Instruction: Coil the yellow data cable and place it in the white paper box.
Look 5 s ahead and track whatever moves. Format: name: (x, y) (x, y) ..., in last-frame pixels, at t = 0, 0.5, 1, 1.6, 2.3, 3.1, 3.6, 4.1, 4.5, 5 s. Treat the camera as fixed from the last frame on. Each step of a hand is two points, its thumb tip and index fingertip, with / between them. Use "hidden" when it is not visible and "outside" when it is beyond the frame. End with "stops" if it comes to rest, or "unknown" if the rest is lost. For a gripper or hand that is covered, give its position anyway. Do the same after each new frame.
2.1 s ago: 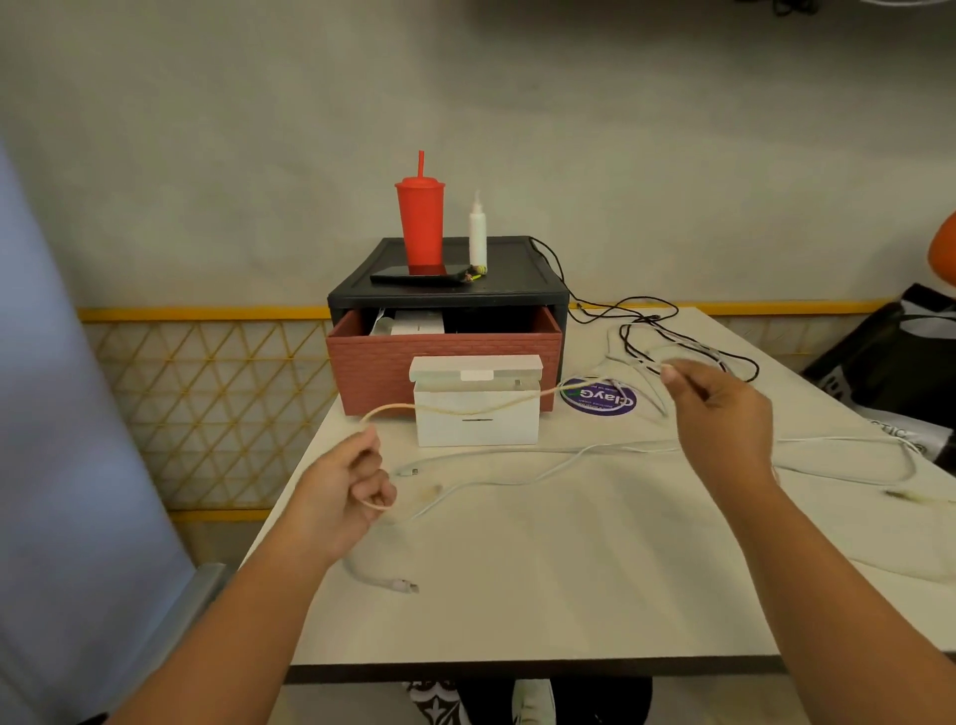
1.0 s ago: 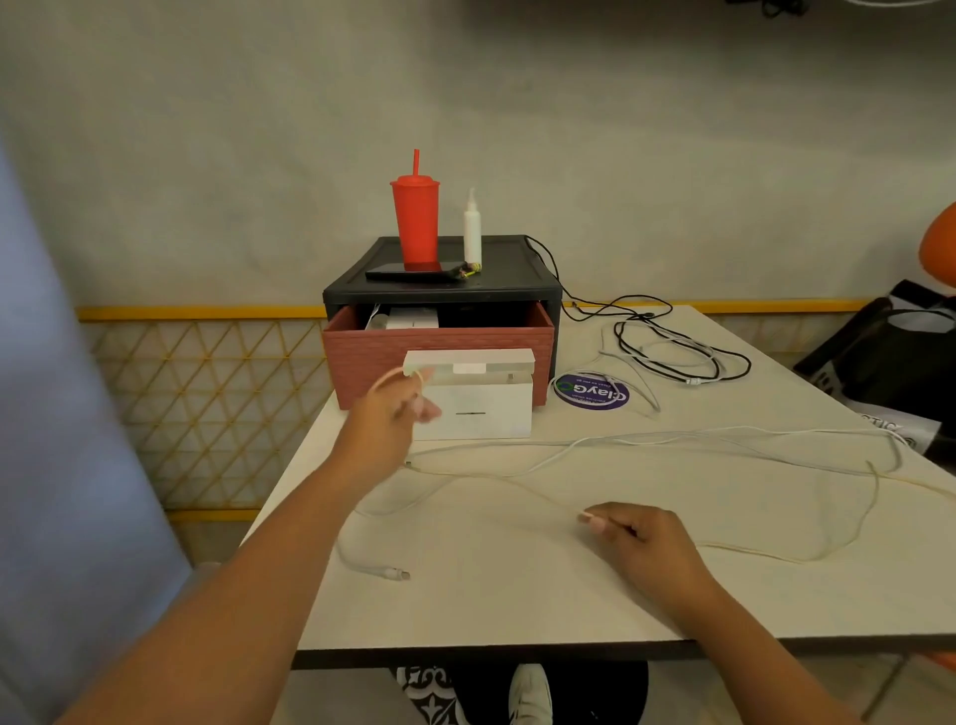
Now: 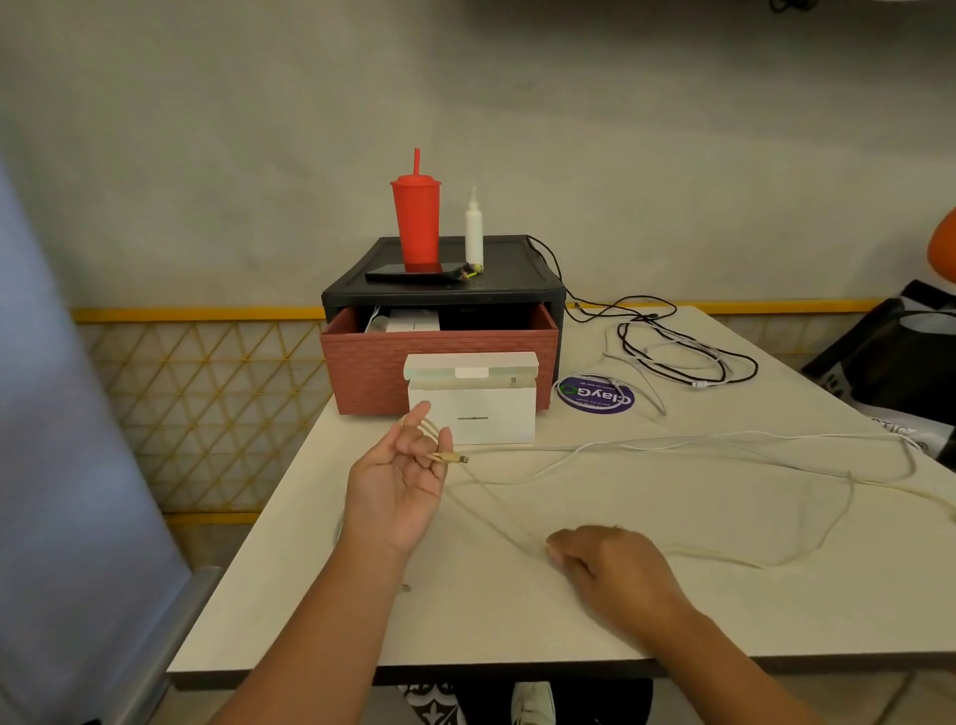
yellow data cable: (515, 540) (487, 511) (510, 501) (493, 518) (487, 543) (486, 513) (518, 525) (456, 501) (491, 529) (499, 496)
left hand: (412, 419)/(432, 402) (501, 481)/(529, 491) (461, 452)/(484, 477) (517, 544)/(515, 523) (446, 478)/(452, 485) (496, 495)/(496, 543) (468, 468)/(514, 487) (430, 470)/(467, 445) (500, 515)/(528, 527) (469, 461)/(459, 522)
right hand: (562, 555)/(562, 569) (507, 471)/(514, 483) (512, 461)/(496, 506) (535, 478)/(525, 520) (522, 479)/(507, 528) (534, 468)/(523, 513) (521, 482)/(505, 523) (485, 562)/(486, 592) (494, 549)/(497, 556) (488, 516)/(509, 520)

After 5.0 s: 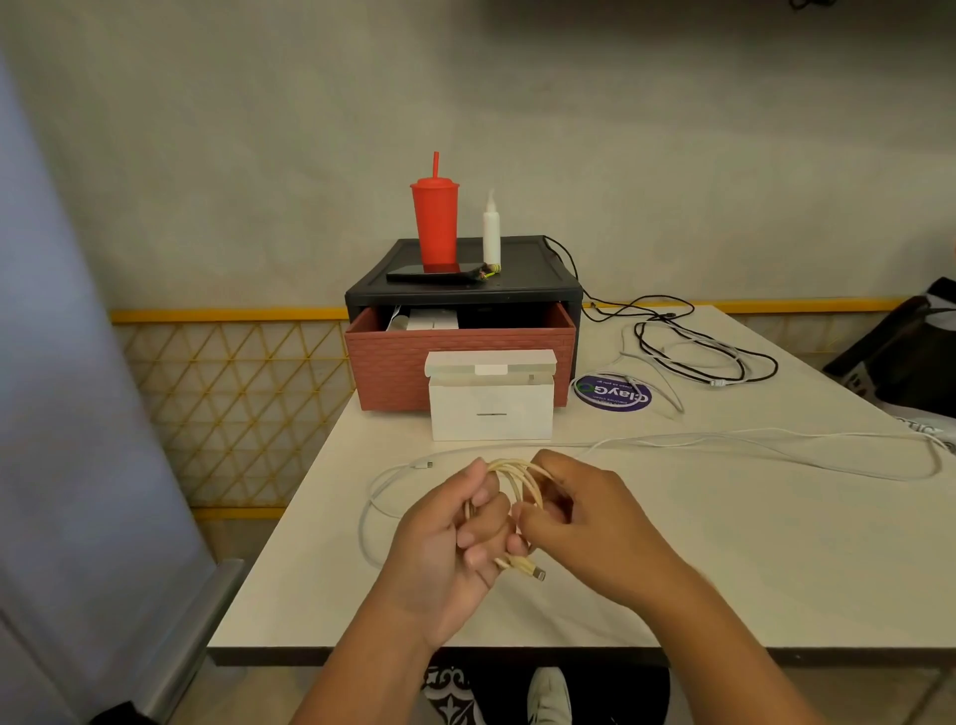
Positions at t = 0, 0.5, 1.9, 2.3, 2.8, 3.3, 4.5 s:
yellow data cable: (521, 484) (525, 481) (471, 487) (547, 553) (527, 477) (522, 517) (566, 554)
left hand: (493, 450)/(484, 508) (497, 464)/(509, 507) (484, 470)/(491, 434) (536, 510)/(561, 542) (503, 474)/(519, 509) (468, 458)/(476, 502) (533, 496)/(532, 542)
right hand: (511, 504)/(531, 509) (532, 490)/(548, 525) (490, 594)/(494, 613) (533, 502)/(552, 501) (542, 468)/(534, 509) (560, 487)/(552, 515) (631, 340)/(612, 352)

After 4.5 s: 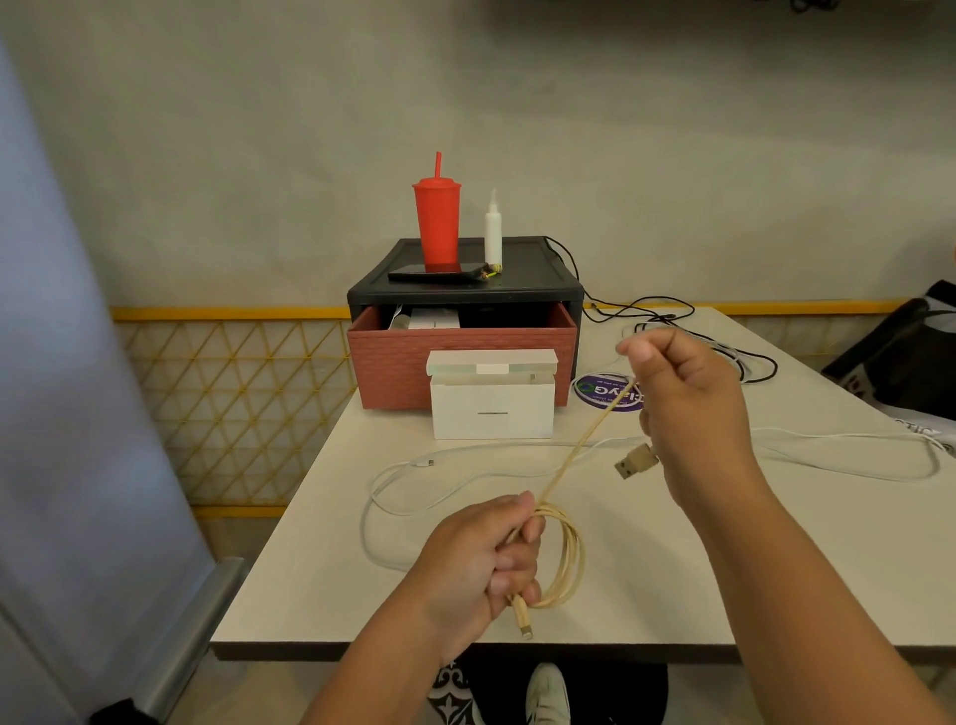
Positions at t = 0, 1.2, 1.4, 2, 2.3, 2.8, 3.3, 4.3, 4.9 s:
yellow data cable: (568, 550) (533, 502) (535, 503) (493, 504) (511, 505) (537, 534) (549, 505) (526, 479) (529, 474)
left hand: (535, 493)/(534, 537) (482, 454)/(490, 493) (487, 456)/(494, 495) (458, 455)/(458, 494) (488, 468)/(474, 505) (495, 492)/(516, 532) (509, 484)/(515, 528) (482, 481)/(504, 509) (503, 479)/(519, 513)
right hand: (633, 338)/(614, 351) (557, 474)/(561, 480) (544, 476)/(514, 487) (576, 574)/(529, 528) (668, 487)/(617, 481) (664, 452)/(623, 429) (576, 465)/(553, 454) (536, 517)/(555, 496) (525, 494)/(546, 508)

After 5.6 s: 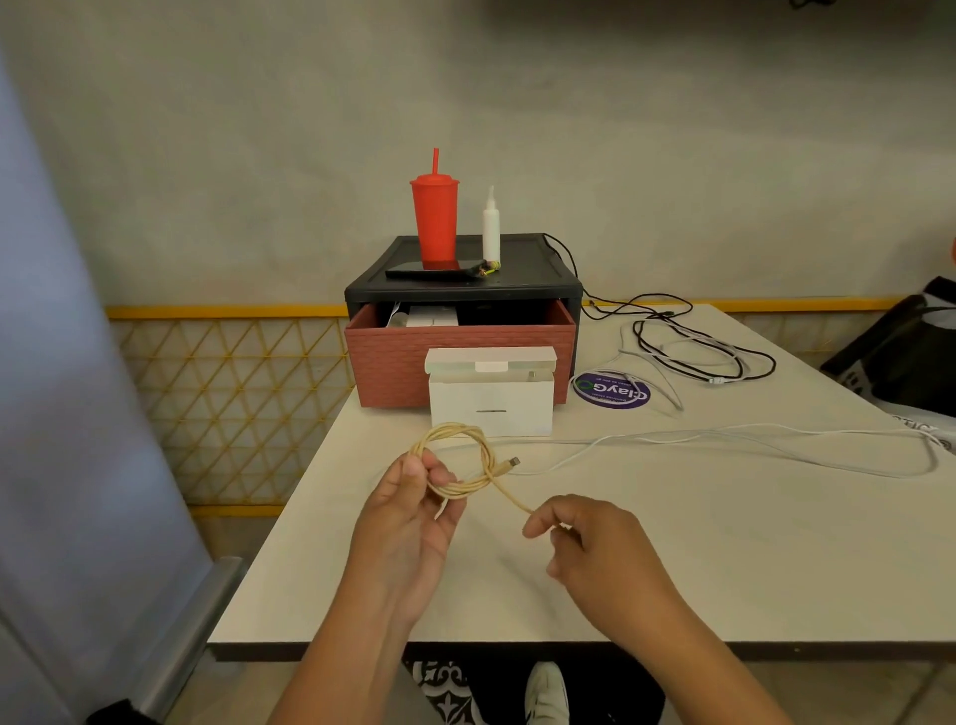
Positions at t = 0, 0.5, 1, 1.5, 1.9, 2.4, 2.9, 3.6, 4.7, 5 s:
yellow data cable: (478, 468) (528, 535) (517, 509) (530, 511) (520, 507) (514, 501) (530, 516) (548, 439) (534, 432) (530, 419)
left hand: (421, 452)/(441, 462) (506, 477)/(530, 529) (490, 459)/(506, 503) (500, 472)/(512, 514) (500, 469)/(505, 512) (469, 441)/(480, 488) (497, 462)/(523, 496) (452, 393)/(445, 375) (444, 394)/(437, 354) (468, 402)/(451, 354)
right hand: (558, 525)/(522, 538) (550, 487)/(529, 433) (528, 534)/(518, 483) (503, 534)/(512, 523) (505, 511)/(541, 564) (549, 516)/(573, 548) (539, 502)/(531, 501) (566, 431)/(558, 433) (546, 416)/(549, 390) (543, 407)/(552, 399)

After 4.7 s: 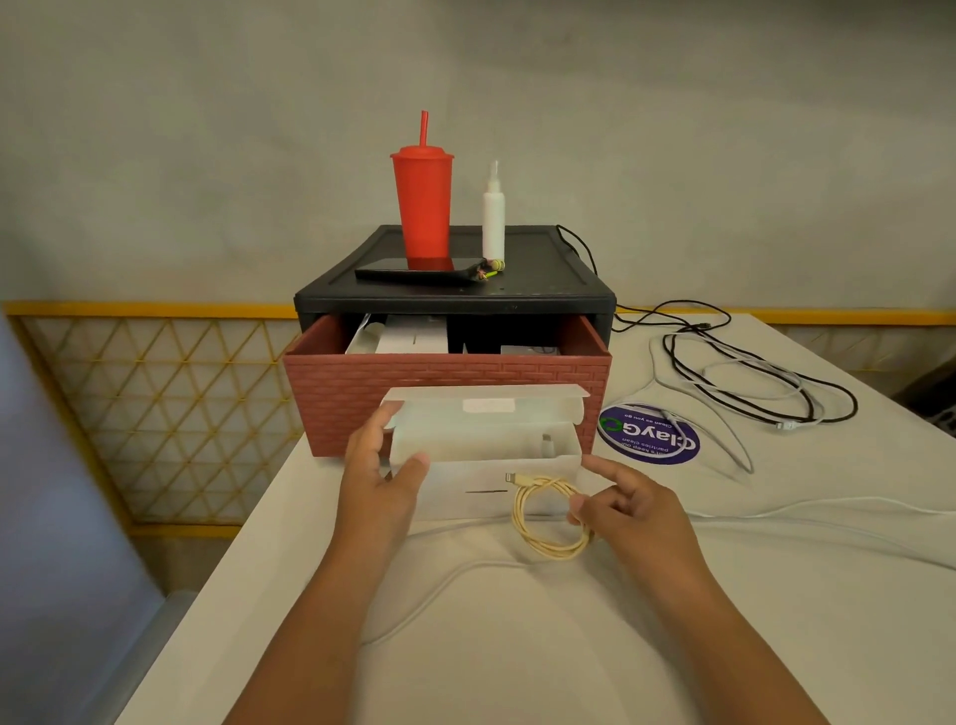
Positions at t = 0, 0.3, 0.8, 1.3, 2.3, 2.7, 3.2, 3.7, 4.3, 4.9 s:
yellow data cable: (551, 517) (548, 507) (494, 462) (501, 475) (469, 462) (446, 453) hidden hidden hidden hidden
white paper box: (485, 456) (516, 454) (547, 445) (552, 447) (520, 456) (503, 466) (508, 470) (507, 479) (507, 484) (511, 486)
left hand: (422, 452)/(411, 397) (455, 466)/(431, 401) (492, 482)/(467, 409) (498, 489)/(480, 409) (452, 474)/(436, 395) (424, 460)/(411, 394) (428, 466)/(404, 397) (462, 471)/(425, 410) (444, 472)/(433, 417) (451, 482)/(440, 445)
right hand: (568, 493)/(574, 453) (567, 487)/(583, 480) (534, 448)/(530, 440) (528, 452)/(535, 457) (571, 450)/(587, 397) (556, 461)/(573, 408) (562, 462)/(582, 410) (515, 496)/(563, 405) (521, 481)/(560, 418) (540, 485)/(561, 441)

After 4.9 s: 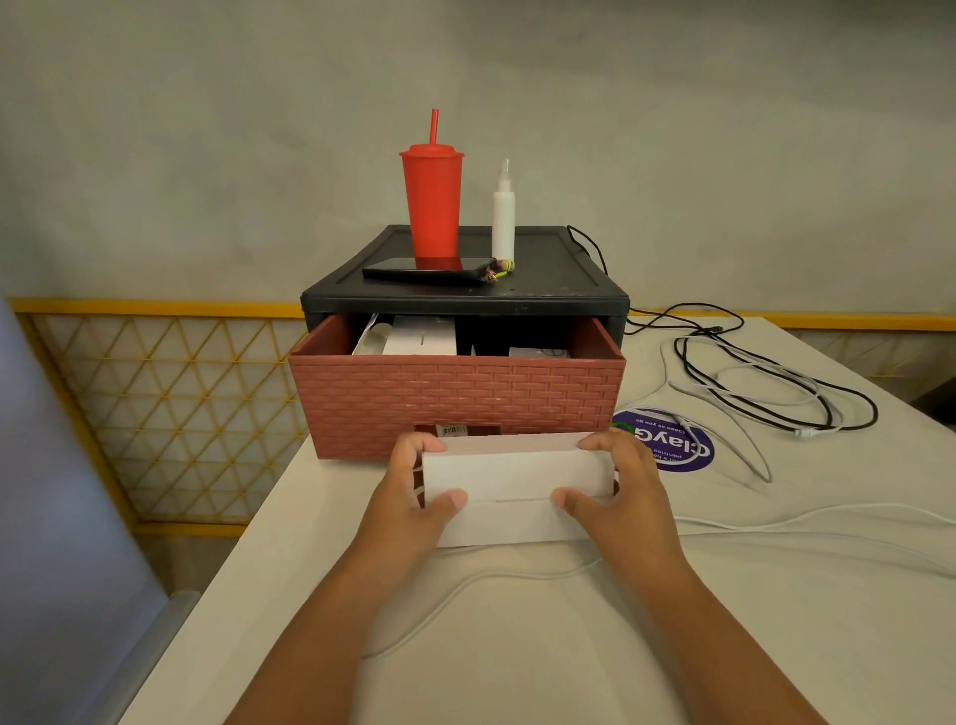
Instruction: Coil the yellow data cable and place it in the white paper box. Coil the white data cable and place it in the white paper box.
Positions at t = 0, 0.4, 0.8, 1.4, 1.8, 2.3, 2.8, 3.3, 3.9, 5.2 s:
white paper box: (518, 490) (538, 445) (668, 530) (740, 616) (734, 604) (741, 599) (761, 644) stops
red plastic drawer: (457, 389) (457, 389) (457, 389) (457, 389) (457, 389) (457, 389) (457, 389) (457, 389) (457, 397) (458, 576)
left hand: (460, 487)/(449, 448) (474, 494)/(452, 468) (585, 603)/(565, 583) outside/(734, 694) (835, 696)/(807, 623) (809, 674)/(758, 581) (673, 542)/(672, 500) (431, 384)/(448, 425) (417, 375)/(442, 395) (346, 636)/(430, 607)
right hand: (551, 492)/(574, 446) (696, 434)/(659, 425) (950, 544)/(762, 509) outside outside/(835, 656) outside/(839, 630) (818, 645)/(847, 528) (649, 330)/(640, 360) (602, 316)/(590, 354) (635, 341)/(604, 367)

